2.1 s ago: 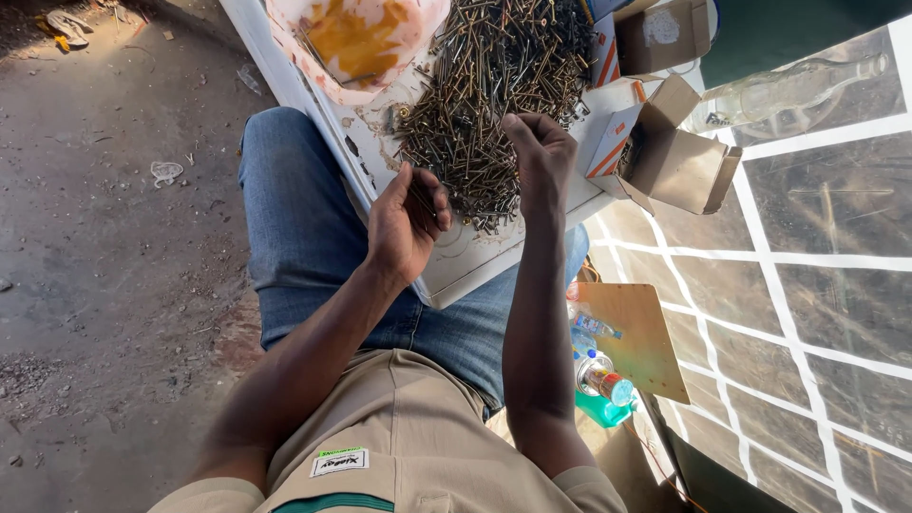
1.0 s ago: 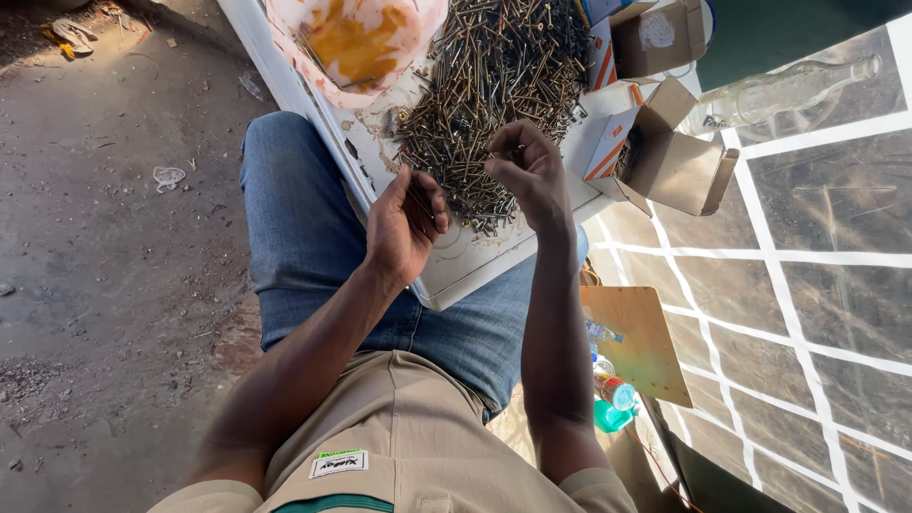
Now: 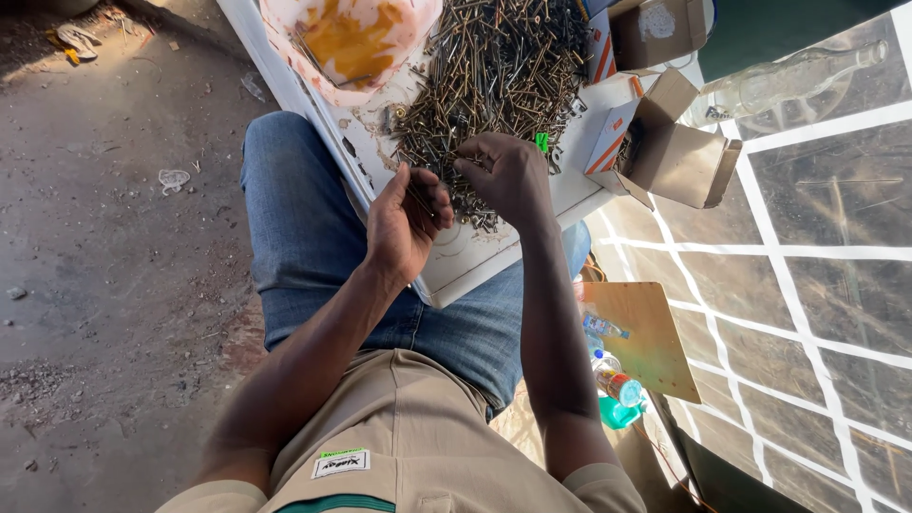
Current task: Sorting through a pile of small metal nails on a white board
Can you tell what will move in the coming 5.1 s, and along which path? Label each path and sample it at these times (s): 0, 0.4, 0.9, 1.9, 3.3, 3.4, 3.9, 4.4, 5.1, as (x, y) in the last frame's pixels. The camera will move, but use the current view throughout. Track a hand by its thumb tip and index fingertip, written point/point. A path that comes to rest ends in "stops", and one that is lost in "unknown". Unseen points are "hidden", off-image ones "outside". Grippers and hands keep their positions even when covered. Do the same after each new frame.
handful of small nails and screws: (521, 159) (524, 164) (493, 163) hidden (474, 169) (473, 172) (542, 180) (532, 180) (518, 180)
left hand: (402, 164)/(432, 177) (399, 164)/(440, 162) (394, 168)/(424, 179) (393, 168)/(422, 183) (441, 216)/(441, 198) (439, 209)/(438, 192) (434, 189)/(432, 189) (405, 160)/(434, 181) (407, 160)/(433, 181)
right hand: (455, 162)/(460, 155) (520, 149)/(520, 144) (460, 163)/(469, 160) (469, 175)/(471, 172) (461, 170)/(458, 169) (464, 171)/(462, 173) (545, 164)/(539, 157) (461, 185)/(458, 174) (477, 175)/(483, 178)

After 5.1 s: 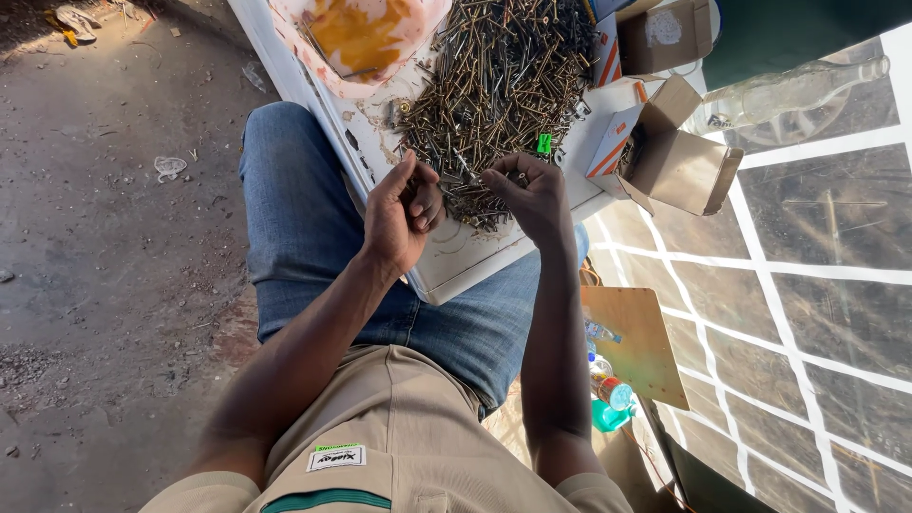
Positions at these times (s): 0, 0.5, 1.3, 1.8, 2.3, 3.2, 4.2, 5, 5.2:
bunch of long nails: (410, 195) (414, 194) (431, 210) (427, 207) (425, 207) (420, 207) stops
handful of small nails and screws: (520, 178) (550, 184) (532, 193) (520, 198) (499, 215) hidden (523, 177) (528, 171) hidden
left hand: (409, 154)/(435, 176) (413, 154)/(436, 178) (445, 165)/(459, 170) (444, 160)/(453, 170) (477, 189)/(479, 195) (429, 162)/(449, 177) stops
right hand: (479, 172)/(485, 175) (570, 157)/(544, 169) (485, 180)/(473, 199) (540, 162)/(495, 191) (516, 183)/(492, 187) (465, 169)/(475, 175) (487, 173)/(502, 179) (501, 161)/(500, 166) (483, 161)/(491, 166)

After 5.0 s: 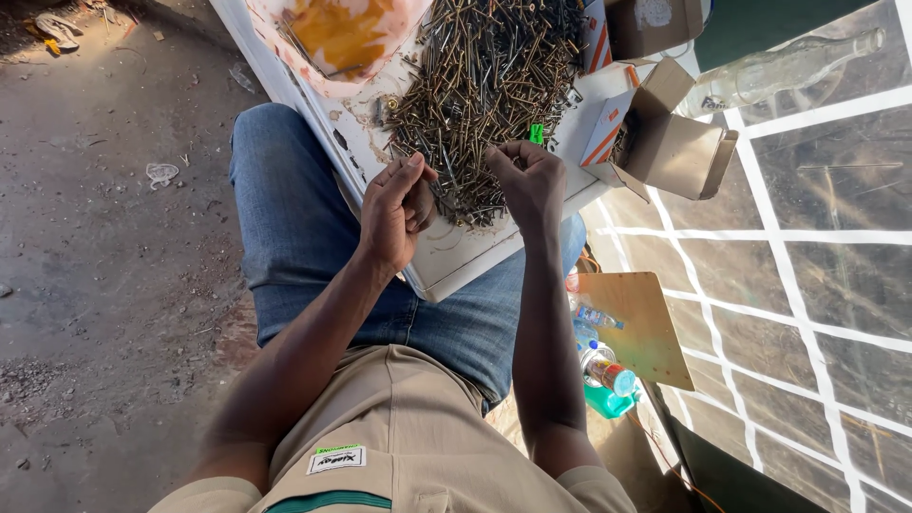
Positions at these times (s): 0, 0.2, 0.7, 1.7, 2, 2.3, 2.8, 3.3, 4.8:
handful of small nails and screws: (519, 162) hidden hidden (527, 166) (495, 153) (494, 152) (493, 149) (531, 171) hidden
right hand: (491, 153)/(490, 158) (474, 154)/(482, 159) (556, 156)/(544, 148) (516, 139)/(518, 136) (470, 158)/(478, 158) (496, 149)/(493, 147) (471, 157)/(478, 152) (524, 147)/(524, 142) (451, 176)/(452, 169)

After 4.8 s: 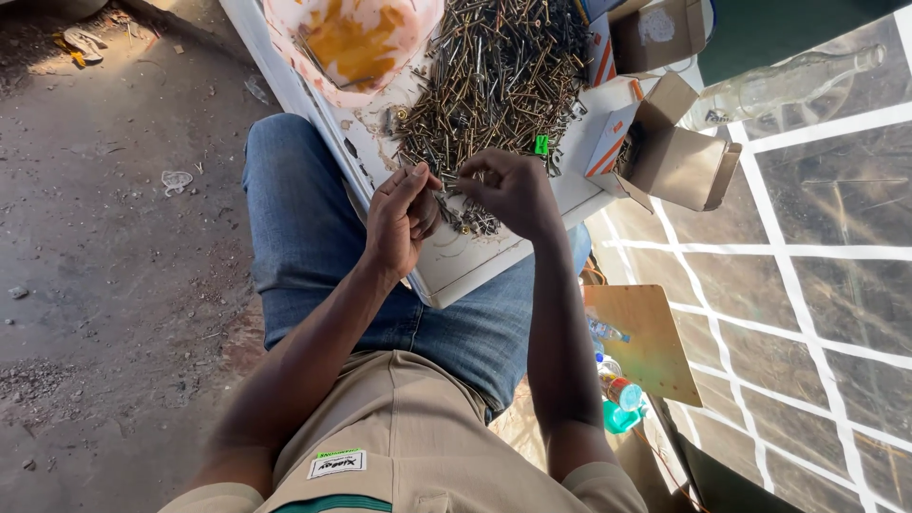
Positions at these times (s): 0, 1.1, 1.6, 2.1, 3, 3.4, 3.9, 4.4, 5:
handful of small nails and screws: hidden hidden (524, 196) (557, 197) hidden hidden hidden (544, 175) (531, 177)
right hand: (459, 185)/(460, 178) (494, 172)/(498, 173) (495, 205)/(501, 191) (555, 173)/(554, 168) (509, 194)/(495, 180) (502, 197)/(496, 187) (500, 193)/(492, 177) (519, 174)/(526, 169) (485, 195)/(491, 182)

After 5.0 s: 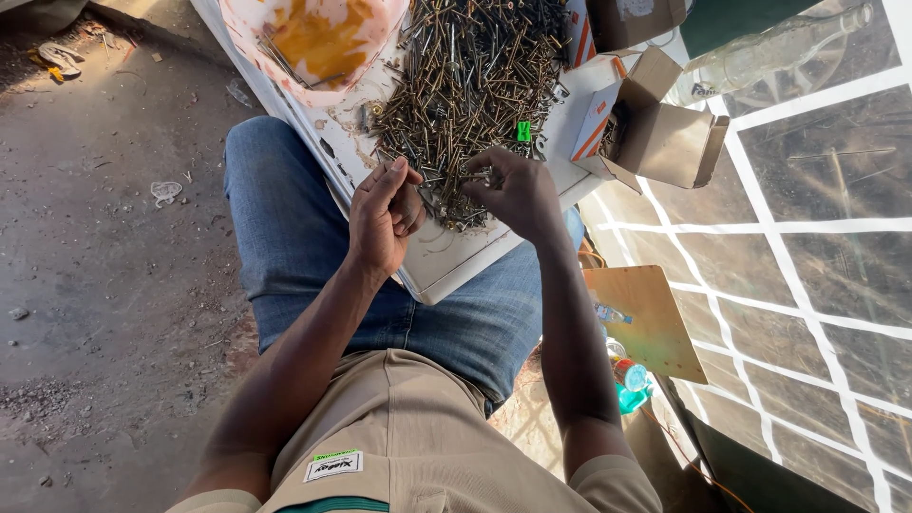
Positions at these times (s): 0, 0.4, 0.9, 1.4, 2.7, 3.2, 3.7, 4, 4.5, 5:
right hand: (465, 186)/(470, 172) (477, 168)/(480, 162) (522, 127)/(518, 140) (467, 140)/(467, 131) (432, 159)/(447, 145) (473, 120)/(480, 140) (456, 137)/(457, 139) (474, 122)/(474, 130) (456, 123)/(456, 124) (412, 133)/(432, 145)

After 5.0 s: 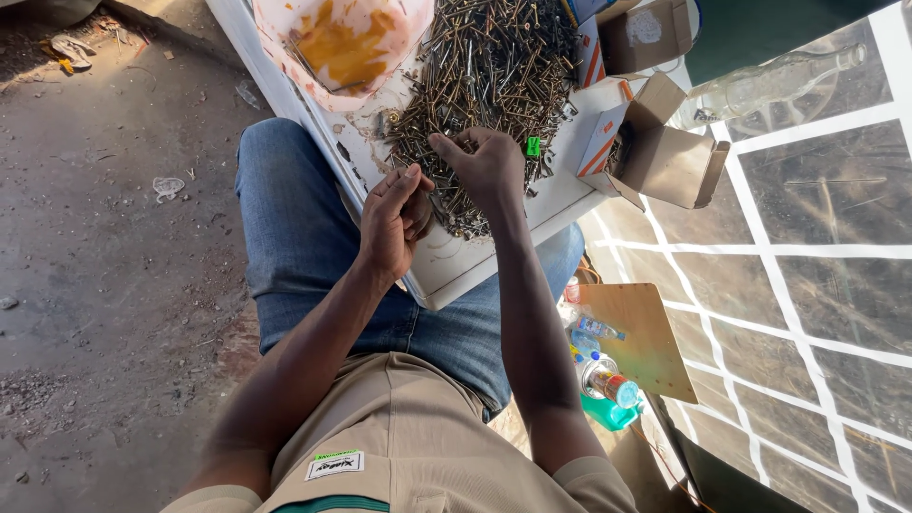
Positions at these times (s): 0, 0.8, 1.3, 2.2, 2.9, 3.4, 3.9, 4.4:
handful of small nails and screws: hidden hidden hidden (495, 206) (509, 183) (518, 167) (527, 167) (516, 172)
left hand: (416, 169)/(433, 184) (414, 169)/(432, 184) (413, 168)/(431, 183) (416, 163)/(430, 185) (399, 185)/(407, 188) stops
right hand: (430, 139)/(447, 152) (451, 145)/(465, 149) (450, 154)/(457, 154) (483, 178)/(479, 178) (482, 182)/(466, 166) (492, 170)/(496, 164) (498, 154)/(502, 163) (478, 174)/(488, 169)

